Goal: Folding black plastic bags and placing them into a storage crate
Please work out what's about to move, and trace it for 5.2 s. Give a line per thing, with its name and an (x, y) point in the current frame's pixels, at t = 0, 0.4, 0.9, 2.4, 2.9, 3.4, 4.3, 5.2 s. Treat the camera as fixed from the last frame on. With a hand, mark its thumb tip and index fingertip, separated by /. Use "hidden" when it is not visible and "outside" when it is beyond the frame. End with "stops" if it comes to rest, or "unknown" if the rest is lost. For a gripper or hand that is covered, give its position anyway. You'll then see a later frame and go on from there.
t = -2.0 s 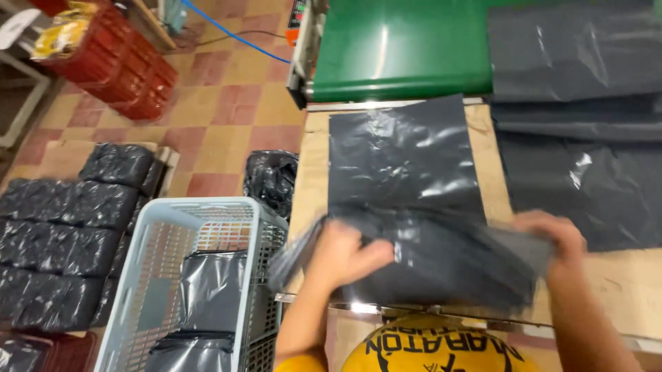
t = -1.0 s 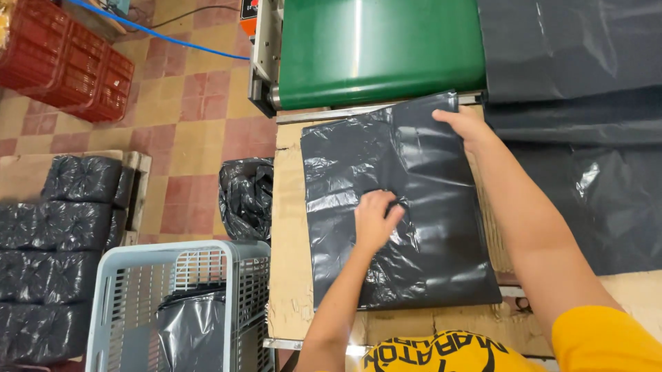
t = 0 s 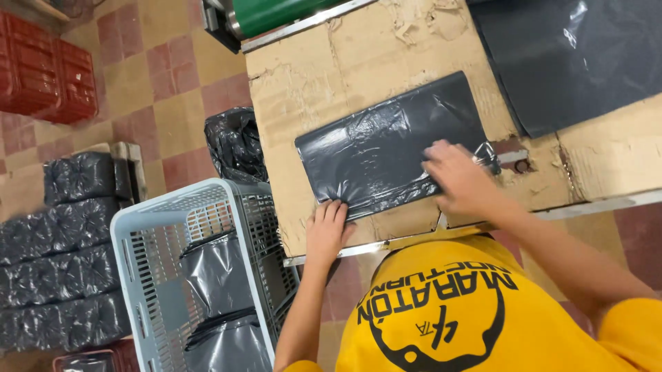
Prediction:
black plastic bag bundle: (393, 148) (424, 166) (389, 162) (362, 183) stops
black plastic bag bundle: (569, 52) (569, 52) (569, 52) outside outside outside (563, 25) (598, 94)
left hand: (353, 227)/(345, 205) (407, 195)/(400, 191) (356, 152)/(348, 147) (658, 110)/(611, 81) (615, 227)/(626, 217) (568, 143)/(529, 141) (534, 7)/outside (469, 61)/(495, 70)
right hand: (433, 201)/(423, 166) (427, 224)/(418, 211) (554, 136)/(554, 122) outside outside outside outside outside

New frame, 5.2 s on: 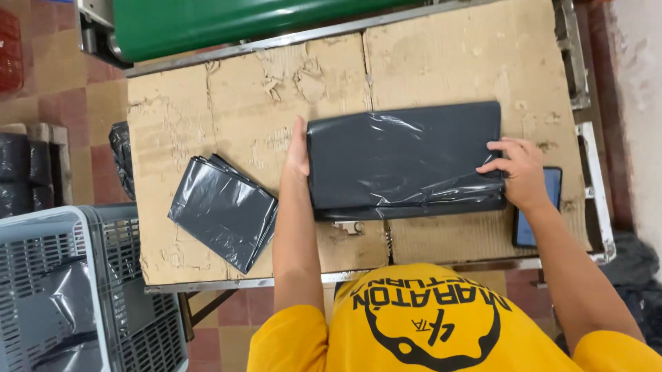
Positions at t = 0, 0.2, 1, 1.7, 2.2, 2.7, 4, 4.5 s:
black plastic bag bundle: (222, 212) (222, 212) (222, 212) (222, 212) (222, 229) (253, 219) hidden hidden
black plastic bag bundle: (405, 162) (402, 172) (430, 188) (416, 210) (258, 214) (205, 224) outside outside
left hand: (298, 117)/(327, 127) (319, 156)/(305, 142) (387, 149)/(393, 184) (388, 184)/(378, 184) (108, 237)/(123, 231) (184, 202)/(175, 195) outside (186, 184)/(191, 181)
right hand: (514, 167)/(481, 169) (509, 198)/(477, 188) (442, 236)/(440, 243) (448, 194)/(468, 159) (289, 205)/(294, 204) (219, 209)/(221, 201) (54, 310)/(47, 300) (290, 174)/(289, 170)

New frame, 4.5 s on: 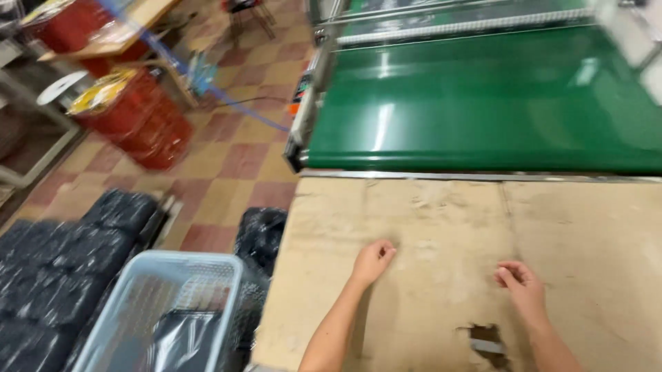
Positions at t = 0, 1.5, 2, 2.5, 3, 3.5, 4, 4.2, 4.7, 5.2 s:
black plastic bag bundle: hidden (400, 126) (371, 283) (370, 242) (374, 234) (374, 271) (382, 286) (384, 298) (394, 342) (369, 315)
left hand: (393, 250)/(392, 250) (371, 202)/(370, 210) outside/(315, 353) (390, 262)/(379, 242) (390, 262)/(383, 252) (288, 235)/(315, 241) (322, 346)/(324, 324) (322, 358)/(324, 333) (357, 324)/(357, 334) (323, 289)/(315, 286)
right hand: (501, 269)/(499, 265) (500, 252)/(501, 247) outside (423, 211)/(435, 210) (412, 182)/(421, 180) (475, 328)/(443, 313) (403, 369)/(400, 325) outside/(343, 336) outside (511, 323)/(519, 309)

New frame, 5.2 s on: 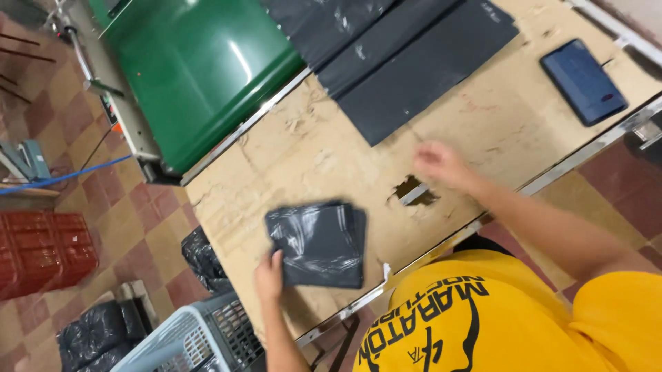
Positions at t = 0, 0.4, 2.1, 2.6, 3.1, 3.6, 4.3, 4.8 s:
black plastic bag bundle: (319, 245) (320, 259) stops
black plastic bag bundle: (388, 52) (409, 30) (449, 95) (443, 97) (443, 90) (482, 111) (485, 122) (517, 144)
left hand: (279, 252)/(275, 253) (344, 216)/(326, 210) (303, 110)/(300, 120) (352, 116)/(340, 120) (447, 102)/(434, 97) (365, 131)/(388, 127) (456, 217)/(434, 192) (513, 197)/(494, 200)
right hand: (415, 163)/(416, 146) (487, 49)/(523, 11) outside (440, 17)/outside (435, 31)/(454, 1) (556, 74)/(547, 81) (569, 138)/(566, 129) (518, 235)/(504, 214)

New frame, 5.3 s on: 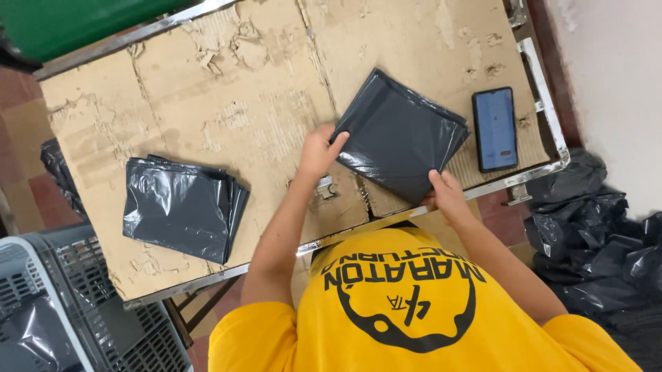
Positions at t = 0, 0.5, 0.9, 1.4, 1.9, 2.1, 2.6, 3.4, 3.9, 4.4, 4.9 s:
black plastic bag bundle: (184, 208) (184, 208) (184, 208) (189, 244) (16, 312) outside (76, 351) hidden hidden hidden hidden
black plastic bag bundle: (399, 135) (395, 168) (256, 193) (214, 193) (58, 272) outside (96, 333) (47, 311) stops
left hand: (348, 134)/(339, 142) (351, 168)/(343, 160) (165, 221)/(153, 226) (141, 205)/(135, 205) outside outside outside (147, 196)/(149, 197) (211, 70)/(214, 73) (167, 34)/(173, 40) (111, 29)/(140, 25)
right hand: (432, 172)/(429, 180) (427, 159)/(457, 128) (284, 199)/(284, 179) (209, 219)/(221, 195) (58, 283)/(41, 262) outside (72, 331)/(62, 314) (265, 148)/(263, 147) (337, 53)/(335, 43) outside outside

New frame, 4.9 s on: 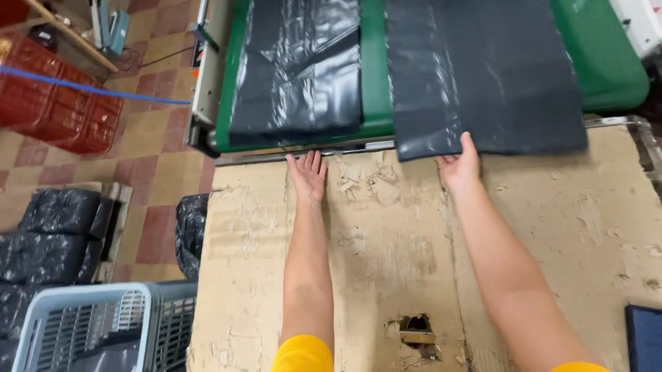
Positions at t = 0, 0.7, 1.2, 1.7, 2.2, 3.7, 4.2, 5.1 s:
black plastic bag bundle: (298, 67) (305, 288) (283, 320) (264, 322) (315, 296) (316, 270) (295, 306) (322, 298)
black plastic bag bundle: (481, 72) (487, 240) stops
left hand: (286, 154)/(304, 152) outside outside outside outside (216, 232)/(248, 236) (221, 328)/(205, 310) (261, 315)/(263, 314)
right hand: (465, 133)/(457, 140) (411, 337)/(398, 333) (354, 368)/(366, 338) outside/(322, 366) unknown

